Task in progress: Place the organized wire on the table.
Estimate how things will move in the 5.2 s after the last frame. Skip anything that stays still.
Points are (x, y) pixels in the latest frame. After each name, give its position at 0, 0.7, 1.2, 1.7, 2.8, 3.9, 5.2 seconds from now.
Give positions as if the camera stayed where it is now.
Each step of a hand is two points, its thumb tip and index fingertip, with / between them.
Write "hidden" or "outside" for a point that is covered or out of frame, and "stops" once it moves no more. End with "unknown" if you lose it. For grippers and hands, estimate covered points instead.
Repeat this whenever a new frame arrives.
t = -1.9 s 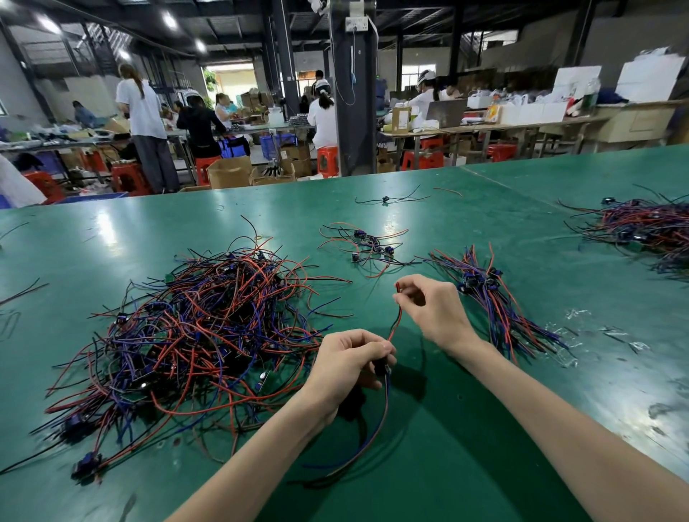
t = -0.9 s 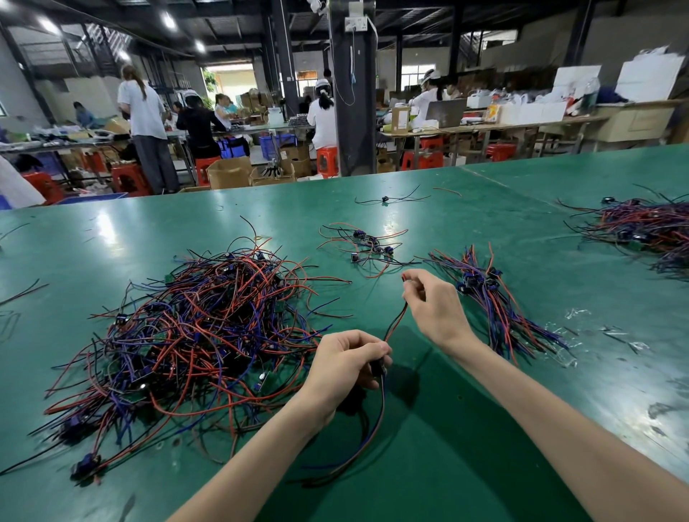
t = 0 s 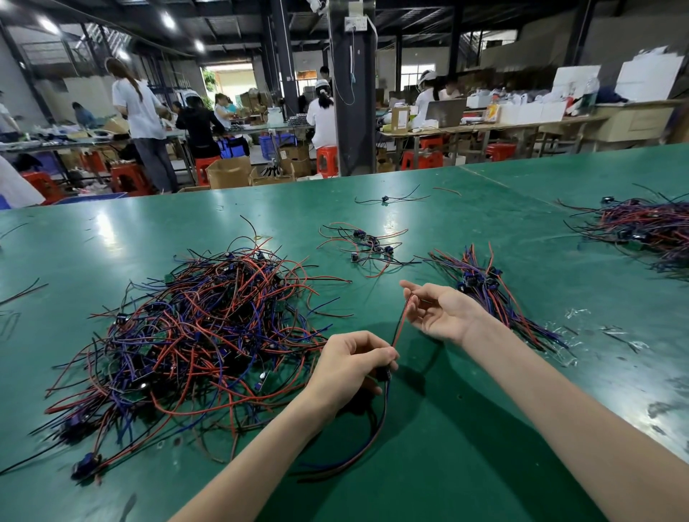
red, blue and black wire with connector: (384, 372) (352, 325) (354, 323) (345, 315) (348, 304) (302, 291) (294, 287)
left hand: (394, 352)/(395, 359) (354, 306)/(359, 312) (360, 323)/(366, 307) (354, 317)/(354, 296) (344, 292)/(349, 274) (306, 281)/(300, 268) (290, 274)/(287, 267)
right hand: (409, 296)/(400, 285) (362, 302)/(355, 309) (355, 337)/(355, 327) (350, 353)/(352, 332) (364, 328)/(370, 328) (310, 383)/(300, 350) (338, 389)/(325, 377)

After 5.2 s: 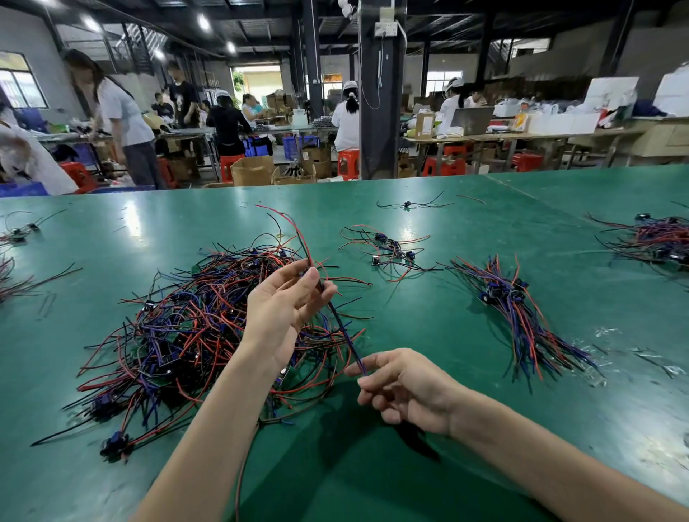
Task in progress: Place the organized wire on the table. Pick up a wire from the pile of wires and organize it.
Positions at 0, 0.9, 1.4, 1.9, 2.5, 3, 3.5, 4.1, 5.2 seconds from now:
red, blue and black wire with connector: (320, 285) (322, 296) (349, 303) (353, 307) (499, 286) (517, 290) hidden hidden hidden
left hand: (317, 273)/(314, 266) (319, 285)/(318, 279) (349, 293)/(350, 289) (354, 298)/(352, 293) (358, 304)/(366, 296) (357, 311)/(366, 303) (370, 327)/(378, 319) (302, 325)/(296, 337) (344, 284)/(354, 271)
right hand: (357, 389)/(346, 377) (351, 401)/(333, 399) (358, 358)/(361, 403) (378, 337)/(371, 348) (513, 289)/(502, 282) (536, 305)/(534, 306) (450, 329)/(434, 322) (423, 342)/(407, 346) (392, 327)/(387, 323)

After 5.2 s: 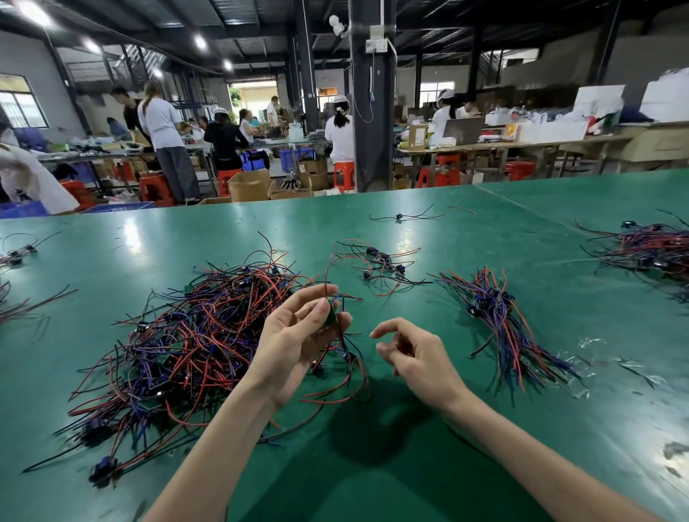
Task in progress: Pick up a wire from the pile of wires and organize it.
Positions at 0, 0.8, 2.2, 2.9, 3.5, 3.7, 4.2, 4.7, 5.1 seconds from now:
red, blue and black wire with connector: (332, 315) (370, 354) (401, 350) (389, 365) (388, 376) (388, 379) (387, 392) (388, 394) (387, 400)
left hand: (327, 304)/(336, 291) (392, 364)/(383, 325) (354, 340)/(354, 335) (393, 367)/(393, 369) (392, 355)/(398, 372) (394, 360)/(398, 377) (400, 371)/(400, 386) (399, 373)/(402, 386) (397, 378)/(402, 385)
right hand: (378, 344)/(372, 341) (371, 348)/(368, 348) (395, 332)/(387, 331) (381, 342)/(378, 354) (381, 342)/(380, 347) (378, 345)/(379, 351) (404, 317)/(403, 325) (417, 312)/(417, 316) (419, 310)/(423, 312)

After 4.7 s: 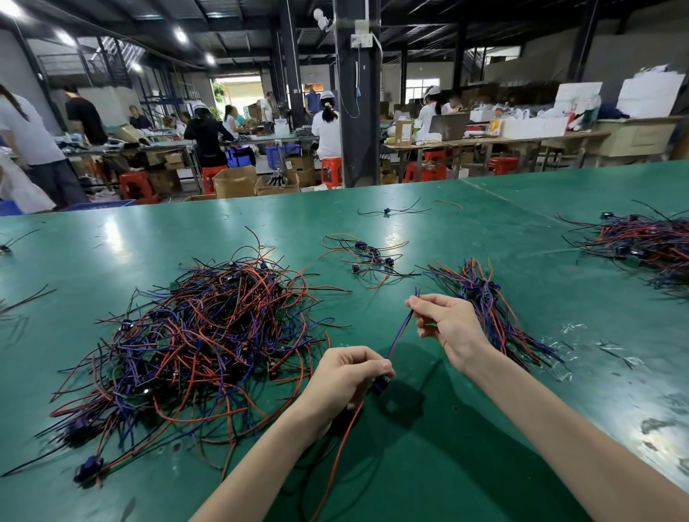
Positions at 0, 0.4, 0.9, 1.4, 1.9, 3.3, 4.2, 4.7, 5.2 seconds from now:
red, blue and black wire with connector: (379, 384) (378, 390) (376, 388) (372, 387) (373, 386) (364, 390) (365, 394) (361, 388) (353, 388)
left hand: (389, 362)/(392, 376) (387, 368)/(393, 374) (384, 367)/(389, 376) (381, 366)/(386, 373) (382, 366)/(389, 373) (384, 362)/(391, 373) (384, 364)/(397, 366) (381, 358)/(392, 362) (370, 359)/(382, 365)

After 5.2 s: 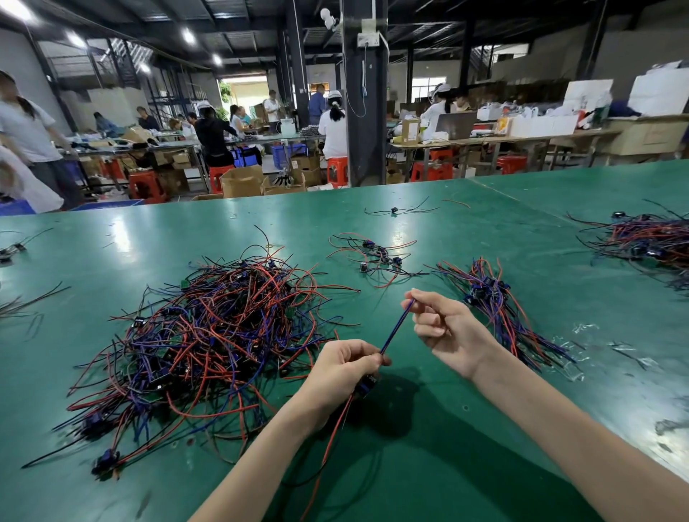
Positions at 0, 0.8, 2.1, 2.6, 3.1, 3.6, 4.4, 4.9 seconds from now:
red, blue and black wire with connector: (364, 385) (368, 389) (366, 387) (346, 358) (378, 326) (384, 328) (403, 316) (426, 305)
left hand: (381, 357)/(392, 363) (391, 360)/(400, 369) (386, 358)/(394, 365) (356, 321)/(362, 325) (366, 332)/(374, 337) (378, 356)/(383, 362) (388, 363)/(394, 367) (386, 363)/(396, 376)
right hand: (409, 295)/(408, 297) (417, 295)/(417, 306) (424, 286)/(409, 304) (348, 358)/(347, 368) (362, 335)/(365, 337) (371, 341)/(373, 338) (388, 328)/(394, 315) (410, 314)/(419, 304)

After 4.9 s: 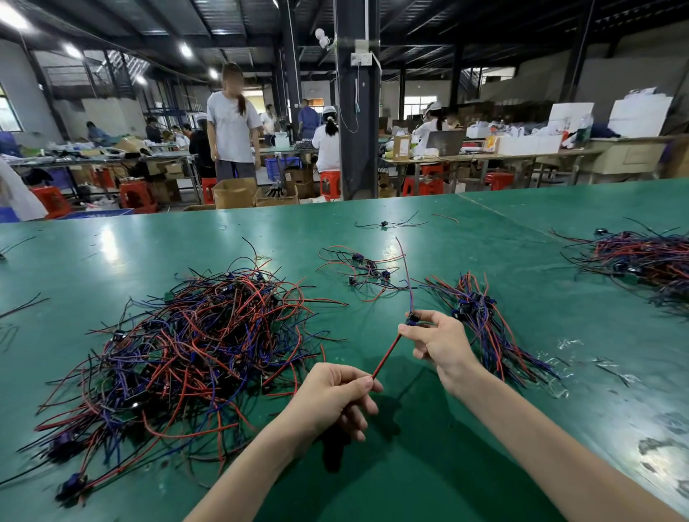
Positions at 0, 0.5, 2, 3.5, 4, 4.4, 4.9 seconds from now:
red, blue and black wire with connector: (412, 320) (415, 322) (420, 320) (414, 319) (421, 313) (422, 309) (425, 307)
left hand: (371, 380)/(380, 393) (367, 381)/(374, 389) (366, 388)/(363, 392) (392, 389)/(397, 391) (386, 389)/(395, 390) (375, 393)/(386, 397) (375, 387)/(387, 394)
right hand: (396, 329)/(406, 319) (401, 329)/(409, 320) (406, 329)/(414, 319) (399, 332)/(409, 318) (406, 327)/(417, 315) (407, 321)/(421, 307) (409, 319)/(422, 306)

